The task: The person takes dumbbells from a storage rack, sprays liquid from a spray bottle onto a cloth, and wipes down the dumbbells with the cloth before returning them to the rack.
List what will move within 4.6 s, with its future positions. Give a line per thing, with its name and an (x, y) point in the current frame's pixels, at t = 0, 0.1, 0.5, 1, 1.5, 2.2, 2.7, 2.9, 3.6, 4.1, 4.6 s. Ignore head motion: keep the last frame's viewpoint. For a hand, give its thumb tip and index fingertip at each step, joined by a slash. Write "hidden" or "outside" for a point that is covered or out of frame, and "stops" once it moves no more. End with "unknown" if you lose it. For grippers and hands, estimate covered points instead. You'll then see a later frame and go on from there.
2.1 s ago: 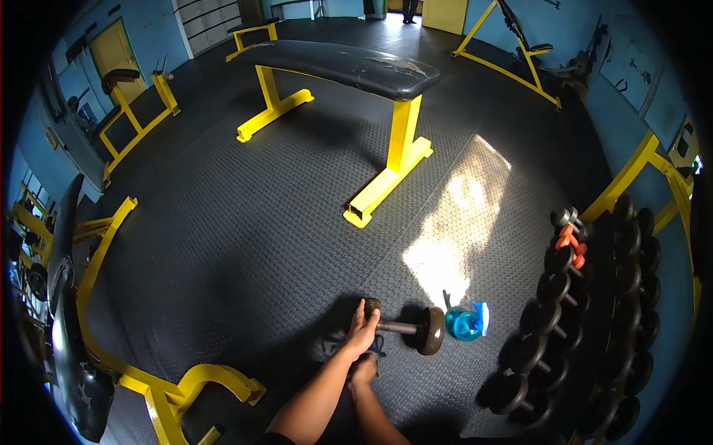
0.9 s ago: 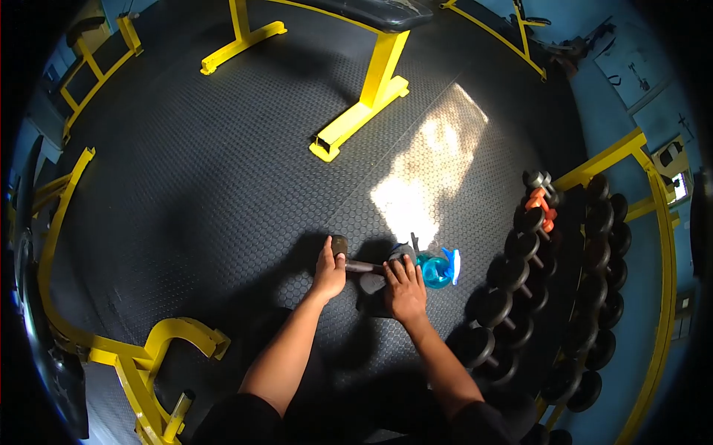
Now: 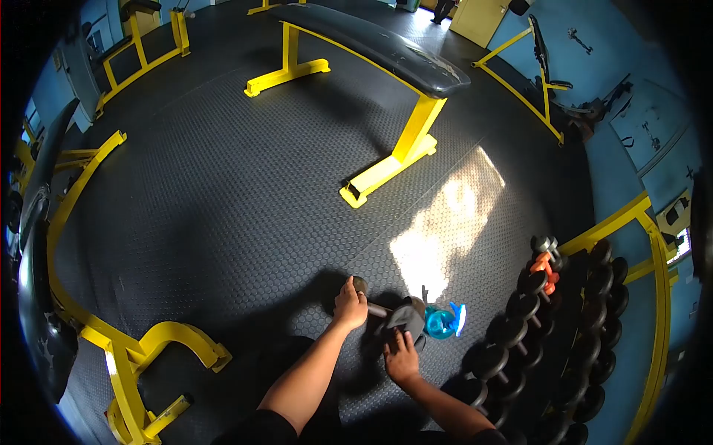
brown metal dumbbell: (380, 310) (380, 310) (380, 307) (389, 310) (383, 305) (387, 312) (407, 306) (407, 306) (378, 316) (395, 346) outside
blue and gray cloth: (401, 325) (400, 330) (392, 320) (381, 305) (380, 326) (389, 350) (408, 332) (393, 357) (383, 292) (376, 334) (564, 444)
left hand: (362, 292)/(350, 275) (362, 292)/(349, 276) (362, 291)/(349, 275) (357, 282)/(350, 276) (367, 288)/(347, 275) (381, 286)/(352, 270) (430, 326)/(409, 334) (408, 353)/(379, 343) (398, 299)/(387, 293) (388, 333)/(375, 334) unknown
right hand: (387, 356)/(388, 341) (381, 351)/(382, 337) (392, 333)/(390, 322) (363, 308)/(370, 289) (374, 315)/(377, 304) (394, 357)/(399, 346) (416, 344)/(411, 343) (433, 341)/(428, 334) (366, 325)/(366, 322) (383, 352)/(381, 351) outside

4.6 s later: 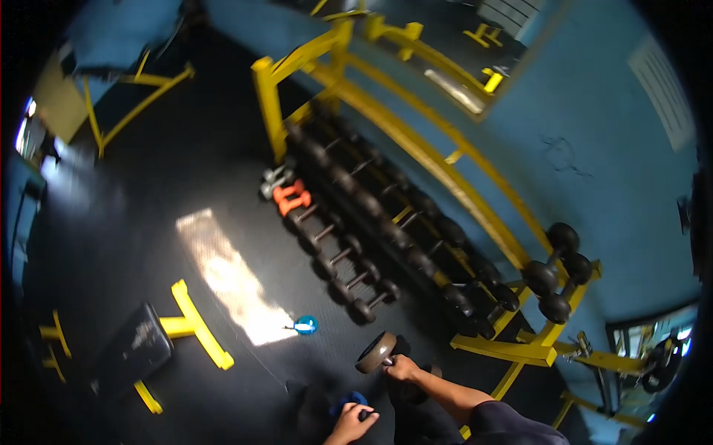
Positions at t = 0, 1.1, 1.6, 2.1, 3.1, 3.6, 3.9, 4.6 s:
brown metal dumbbell: (398, 367) (540, 227) (524, 236) (532, 226) (520, 236) (520, 236) (520, 236) hidden
dark round-plate dumbbell: (374, 303) (374, 303) (374, 303) (374, 303) (377, 299) (363, 326) (335, 350) (326, 352)
blue and gray cloth: (352, 405) (527, 254) (505, 259) (466, 279) (338, 335) (343, 353) (317, 358) (313, 361)
left hand: (379, 419)/(373, 411) (535, 236)/(528, 248) (516, 245)/(499, 251) (473, 272)/(454, 264) (338, 331)/(342, 337) (342, 345)/(341, 348) (320, 355)/(330, 359) (320, 360)/(320, 363)
right hand: (381, 370)/(386, 366) (534, 215)/(534, 220) (522, 221)/(522, 226) (525, 229)/(542, 222) (359, 318)/(367, 308) (367, 324)/(368, 319) (342, 345)/(341, 339) (324, 338)/(334, 341)

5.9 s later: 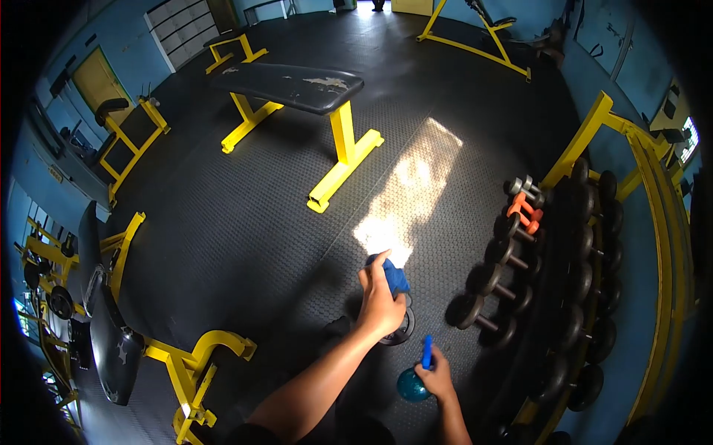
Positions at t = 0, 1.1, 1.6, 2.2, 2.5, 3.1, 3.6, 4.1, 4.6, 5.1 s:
dark round-plate dumbbell: (397, 327) (397, 327) (397, 327) (397, 327) (397, 327) (397, 327) (397, 327) (390, 322) (391, 319) (386, 317)
blue and gray cloth: (391, 277) (386, 284) (395, 289) (402, 285) (407, 292) (422, 281) (400, 354) (395, 312) stops
blue spray bottle: (416, 379) (401, 378) (430, 358) (454, 340) stops
left hand: (397, 293)/(384, 252) (386, 294)/(379, 263) (393, 289)/(384, 289) (391, 279)/(389, 276) (408, 286)/(406, 286) (401, 291)/(409, 282) (385, 360)/(382, 357) (381, 329)/(367, 307) (376, 296)/(374, 312) (372, 288)/(367, 303)
right hand: (414, 366)/(427, 343) (396, 359)/(399, 354) (440, 347)/(443, 350) (456, 345)/(469, 336) (424, 324)/(449, 288) (433, 311)/(439, 282) (431, 357)/(437, 342) (379, 329)/(404, 313) (378, 336)/(380, 317) (369, 333)/(367, 314)

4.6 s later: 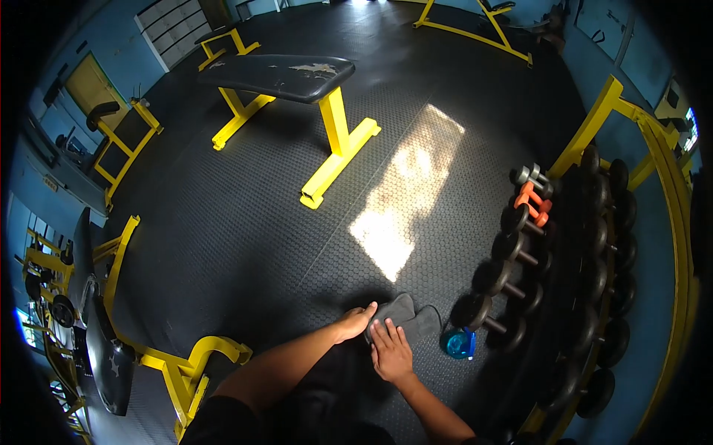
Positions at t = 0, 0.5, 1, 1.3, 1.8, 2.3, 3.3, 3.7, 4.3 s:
dark round-plate dumbbell: (390, 326) (385, 324) (392, 327) (390, 329) (381, 320) (388, 328) (391, 324) (383, 348) (383, 352)
blue and gray cloth: (403, 318) (397, 316) (385, 350) (385, 359) (402, 298) (392, 320) (421, 352) (393, 390) (409, 376)
left hand: (373, 301)/(372, 317) (368, 293)/(364, 309) (394, 303)/(374, 309) (391, 303)/(373, 307) (372, 294)/(350, 289) (383, 314)/(364, 300) (383, 338)/(407, 319) (367, 345)/(377, 322) (380, 394)/(391, 373)
right hand: (376, 346)/(378, 325) (366, 343)/(364, 322) (409, 333)/(410, 338) (416, 324)/(420, 326) (358, 327)/(364, 311) (401, 371)/(394, 356) (380, 328)/(385, 312) (377, 360)/(386, 358) (397, 389)/(399, 375)

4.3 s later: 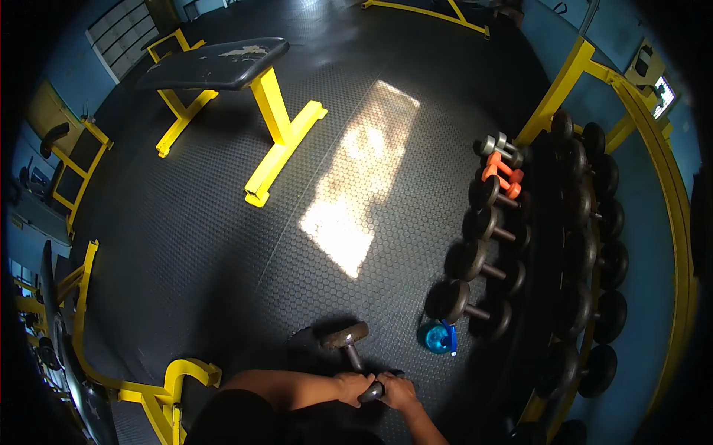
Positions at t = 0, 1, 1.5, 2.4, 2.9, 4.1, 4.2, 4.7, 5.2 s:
dark round-plate dumbbell: (354, 359) (341, 330) (347, 334) (347, 334) (347, 334) (347, 334) (347, 334) (341, 331) (336, 328)
blue and gray cloth: (388, 380) (368, 341) (363, 376) (319, 285) (311, 274) (354, 309) (363, 317) (352, 334) (355, 321)
blue spray bottle: (438, 337) (438, 337) (438, 337) (375, 399) (362, 399) (423, 335) stops
left hand: (359, 405)/(367, 380) (336, 331)/(337, 300) (360, 382)/(353, 330) (312, 294)/(294, 259) (304, 283)/(286, 250) (355, 297)/(353, 287) (369, 315)/(372, 302) (295, 359)/(284, 342) (311, 332)/(313, 303)
right hand: (377, 396)/(377, 380) (362, 325)/(375, 319) (445, 361)/(483, 350) (374, 384)/(383, 366) (352, 383)/(363, 364) (431, 338)/(460, 320) (399, 336)/(433, 304) (356, 373)/(353, 359) (315, 330)/(351, 301)

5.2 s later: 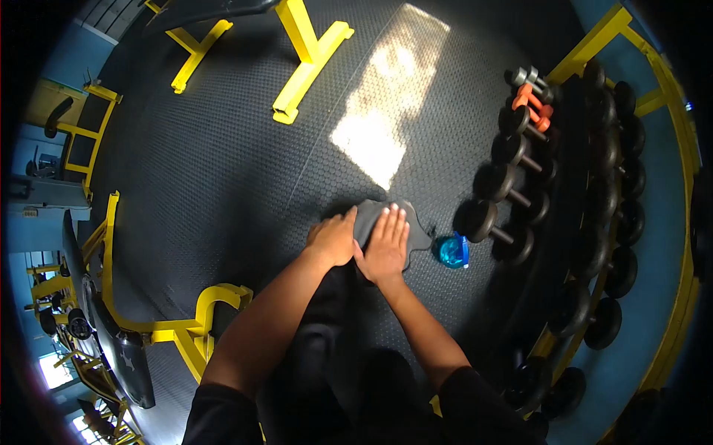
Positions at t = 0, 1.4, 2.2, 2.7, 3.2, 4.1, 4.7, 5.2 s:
dark round-plate dumbbell: (374, 236) (371, 239) (388, 234) (386, 230) (393, 192) (400, 243) (399, 248) (402, 249)
blue and gray cloth: (392, 229) (377, 234) (389, 289) (388, 279) (389, 244) (393, 301) (441, 276) (397, 234)
left hand: (349, 240)/(351, 211) (342, 239)/(341, 209) (366, 257)/(377, 228) (370, 258)/(382, 236) (398, 171)/(403, 167) (377, 271)/(389, 257) (392, 225)/(398, 222) (353, 194)/(368, 207)
right hand: (353, 239)/(388, 210) (408, 228)/(410, 230) (401, 276)/(404, 277) (383, 254)/(388, 246) (387, 240)/(395, 215) (401, 283)/(404, 271) (459, 284)/(454, 274) (365, 265)/(364, 246)

